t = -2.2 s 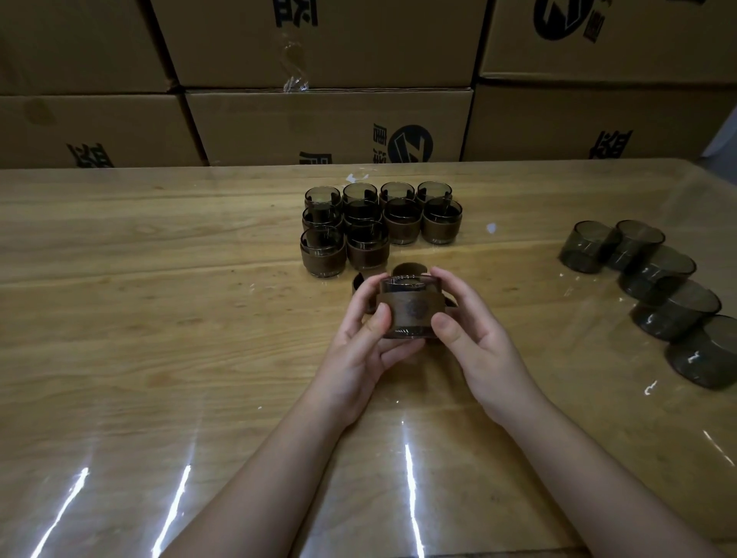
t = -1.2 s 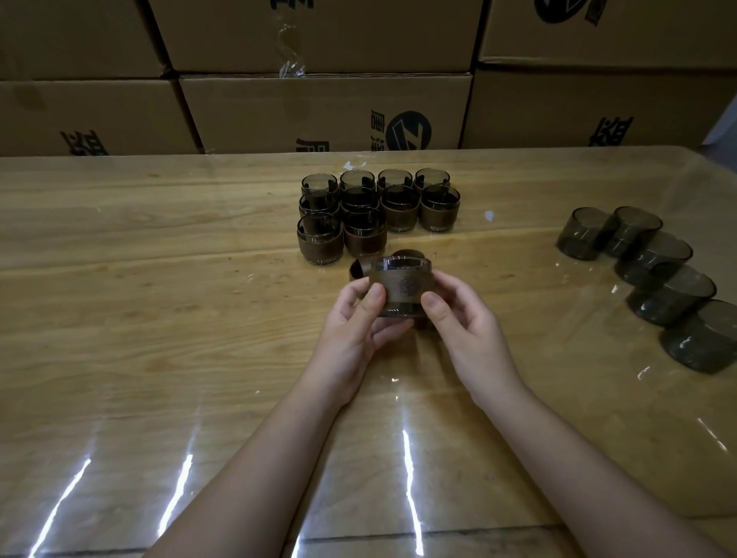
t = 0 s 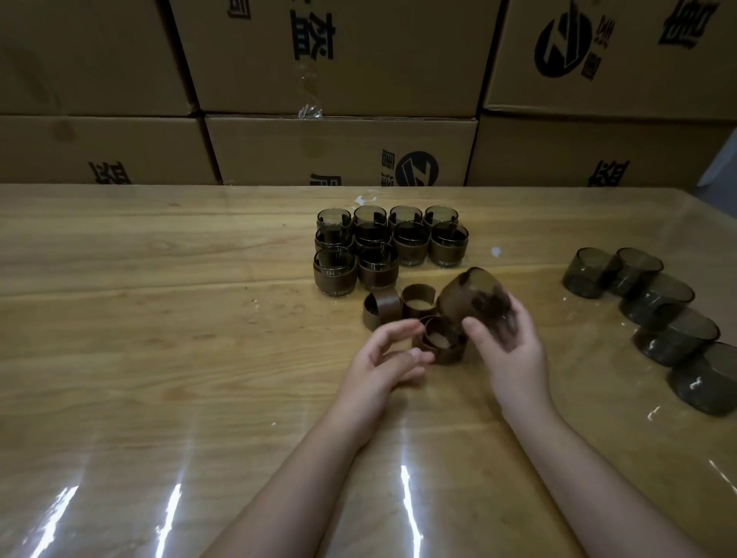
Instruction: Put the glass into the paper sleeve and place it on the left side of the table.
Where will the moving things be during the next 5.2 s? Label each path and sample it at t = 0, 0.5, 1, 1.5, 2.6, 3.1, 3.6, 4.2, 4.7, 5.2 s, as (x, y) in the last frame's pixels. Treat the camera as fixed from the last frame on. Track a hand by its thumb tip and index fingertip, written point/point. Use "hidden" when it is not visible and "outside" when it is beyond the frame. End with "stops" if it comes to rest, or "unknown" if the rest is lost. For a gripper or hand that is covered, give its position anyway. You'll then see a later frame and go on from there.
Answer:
smoky glass with brown sleeve: (473, 299) (454, 271) (420, 260) (421, 262) stops
smoky glass cup: (588, 273) (588, 273) (588, 273) (588, 273) (588, 273) (543, 265) (421, 314) (406, 305) (420, 330) (395, 302)
left hand: (416, 354)/(421, 324) (419, 364)/(436, 352) (425, 357)/(438, 349) (425, 359)/(438, 351) (415, 347)/(433, 347) (409, 336)/(425, 337) (407, 322)/(411, 306) (396, 321)/(381, 294) (397, 326)/(411, 308) (377, 312)/(386, 293)
right hand: (463, 324)/(491, 286) (449, 281)/(462, 259) (417, 276)/(435, 242) (419, 274)/(439, 243) (523, 277)/(539, 261) (526, 285)/(521, 276) (439, 346)/(441, 305) (429, 346)/(438, 297) (446, 338)/(444, 292) (434, 341)/(430, 299)

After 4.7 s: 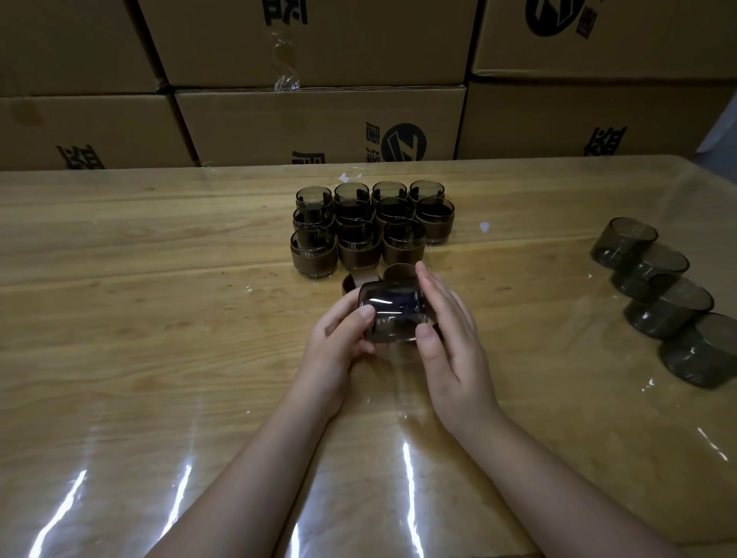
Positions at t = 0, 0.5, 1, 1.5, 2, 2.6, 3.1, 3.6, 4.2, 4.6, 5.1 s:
smoky glass cup: (394, 311) (367, 282) (401, 308) (369, 290) (379, 295) (389, 310) (417, 296) (411, 298) (382, 313) (382, 333) (390, 349)
left hand: (372, 308)/(388, 289) (352, 293)/(363, 274) (383, 319)/(379, 279) (348, 292)/(370, 277) (377, 303)/(358, 284) (390, 316)/(377, 272) (397, 317)/(384, 274) (398, 317)/(384, 273) (384, 316)/(377, 282) (366, 302)/(381, 291) (373, 307)/(396, 305)
right hand: (422, 319)/(421, 270) (409, 322)/(407, 278) (426, 317)/(424, 270) (420, 314)/(411, 273) (401, 327)/(405, 276) (384, 338)/(408, 276) (409, 322)/(447, 271) (397, 325)/(431, 280) (387, 340)/(405, 283) (370, 355)/(378, 297) (370, 349)/(382, 310)

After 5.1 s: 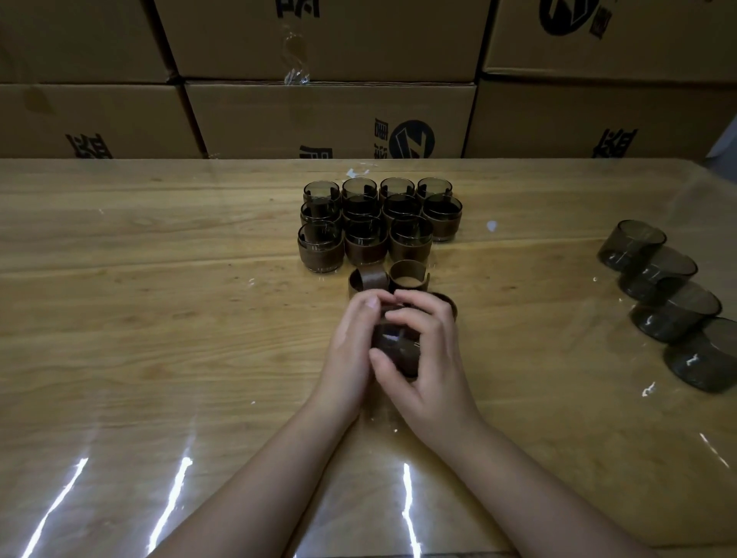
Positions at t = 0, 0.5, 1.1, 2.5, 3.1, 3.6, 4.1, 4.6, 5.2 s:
smoky glass cup: (397, 344) (426, 361) (393, 342) (378, 306) (404, 326) (390, 311) (393, 316) (408, 328) (408, 335)
brown paper sleeve: (431, 310) (431, 310) (431, 310) (431, 310) (451, 312) (468, 314) (443, 325) (430, 334) (408, 340)
left hand: (380, 302)/(403, 301) (436, 342)/(447, 321) (376, 305)/(403, 310) (385, 298)/(364, 277) (431, 339)/(402, 290) (424, 332)/(390, 263) (417, 325)/(392, 272) (445, 358)/(416, 282) (428, 347)/(414, 292)
right hand: (377, 343)/(390, 305) (434, 308)/(412, 301) (374, 350)/(382, 292) (470, 289)/(461, 274) (465, 308)/(458, 303) (452, 312)/(463, 292) (442, 311)/(439, 313) (427, 318)/(437, 322) (448, 308)/(413, 312)

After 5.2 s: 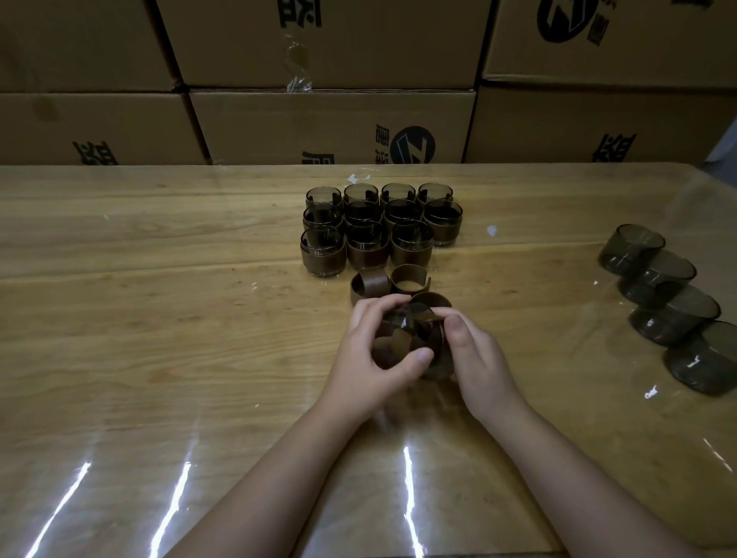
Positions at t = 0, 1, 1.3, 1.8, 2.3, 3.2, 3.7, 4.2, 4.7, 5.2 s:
smoky glass cup: (409, 338) (410, 340) (404, 327) (407, 315) (408, 312) (417, 336) (398, 312) (407, 320) (407, 319) (399, 309)
brown paper sleeve: (409, 343) (407, 344) (404, 335) (407, 323) (408, 322) (424, 330) (398, 313) (407, 321) (407, 319) (399, 307)
left hand: (429, 350)/(415, 296) (427, 347)/(406, 293) (391, 306)/(394, 303) (390, 300)/(399, 287) (390, 300)/(399, 287) (428, 343)/(420, 302) (399, 341)/(403, 287) (402, 332)/(395, 280) (408, 326)/(396, 282) (396, 306)/(405, 296)
right hand: (448, 312)/(414, 316) (446, 302)/(417, 315) (434, 312)/(410, 319) (430, 313)/(411, 302) (436, 311)/(412, 289) (437, 315)/(435, 275) (406, 338)/(415, 283) (413, 332)/(421, 281) (412, 331)/(424, 279) (410, 339)/(425, 286)

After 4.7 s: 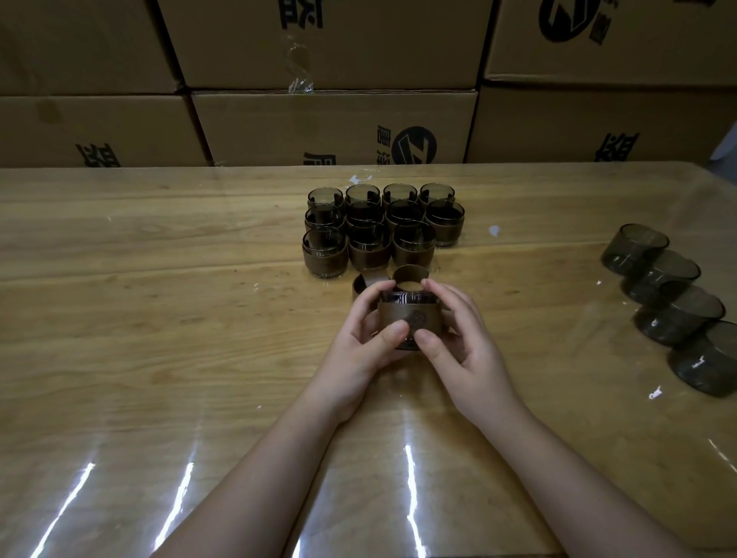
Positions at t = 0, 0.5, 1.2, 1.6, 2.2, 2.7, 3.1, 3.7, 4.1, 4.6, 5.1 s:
smoky glass cup: (410, 320) (402, 310) (400, 310) (417, 303) (494, 273) (475, 256) (458, 246) stops
brown paper sleeve: (410, 320) (402, 308) (400, 310) (416, 311) (490, 280) (473, 262) (457, 251) stops
brown paper sleeve: (430, 310) (430, 310) (430, 310) (430, 310) (430, 310) (430, 310) (430, 310) (430, 310) (429, 320) (441, 348) (436, 347)
interlocked brown paper sleeves: (367, 285) (367, 285) (367, 285) (367, 285) (367, 285) (367, 285) (367, 285) (367, 285) (374, 296) (395, 324) (397, 321)
brown paper sleeve: (411, 278) (411, 278) (411, 278) (411, 278) (411, 278) (411, 278) (411, 278) (411, 278) (411, 283) (434, 298) (433, 287)
left hand: (411, 327)/(398, 283) (398, 307)/(407, 297) (404, 312)/(390, 280) (404, 328)/(397, 285) (410, 328)/(411, 304) (407, 330)/(414, 313) (409, 329)/(417, 312) (362, 308)/(366, 292) (386, 325)/(372, 283) (399, 324)/(389, 332) (396, 322)/(392, 326)
right hand: (414, 332)/(426, 280) (412, 340)/(427, 287) (403, 342)/(426, 289) (412, 340)/(438, 279) (463, 298)/(515, 252) (457, 270)/(496, 243) (447, 260)/(479, 226) (465, 245)/(495, 225) (414, 308)/(406, 289) (419, 330)/(412, 315) (499, 301)/(498, 280)

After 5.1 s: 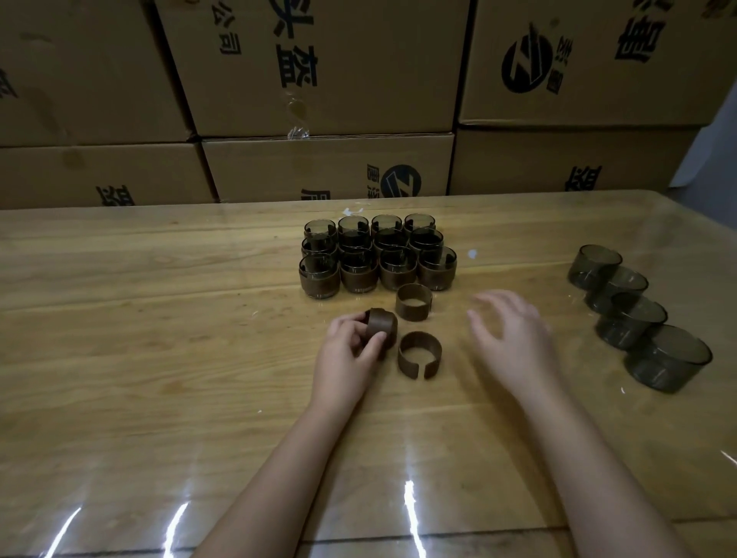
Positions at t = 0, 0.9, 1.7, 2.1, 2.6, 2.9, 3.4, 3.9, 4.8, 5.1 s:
smoky glass cup: (668, 358) (437, 311) (372, 300) (380, 296) (404, 312) (388, 300) (405, 311) (378, 293) (378, 296) (386, 309)
interlocked brown paper sleeves: (379, 329) (372, 332) (364, 322) stops
left hand: (382, 335)/(378, 338) (359, 316)/(361, 317) (355, 304)/(370, 299) (380, 320)/(359, 279) (400, 342)/(381, 292) (385, 327)/(364, 281) (399, 338)/(382, 292) (376, 318)/(357, 282) (370, 316)/(354, 283) (376, 320)/(356, 282)
right hand: (470, 312)/(470, 295) (453, 320)/(433, 324) (397, 331)/(401, 287) (399, 331)/(406, 286) (413, 317)/(412, 282) (400, 326)/(403, 286) (413, 321)/(421, 275) (399, 320)/(408, 279) (408, 322)/(402, 290) (396, 329)/(394, 316)

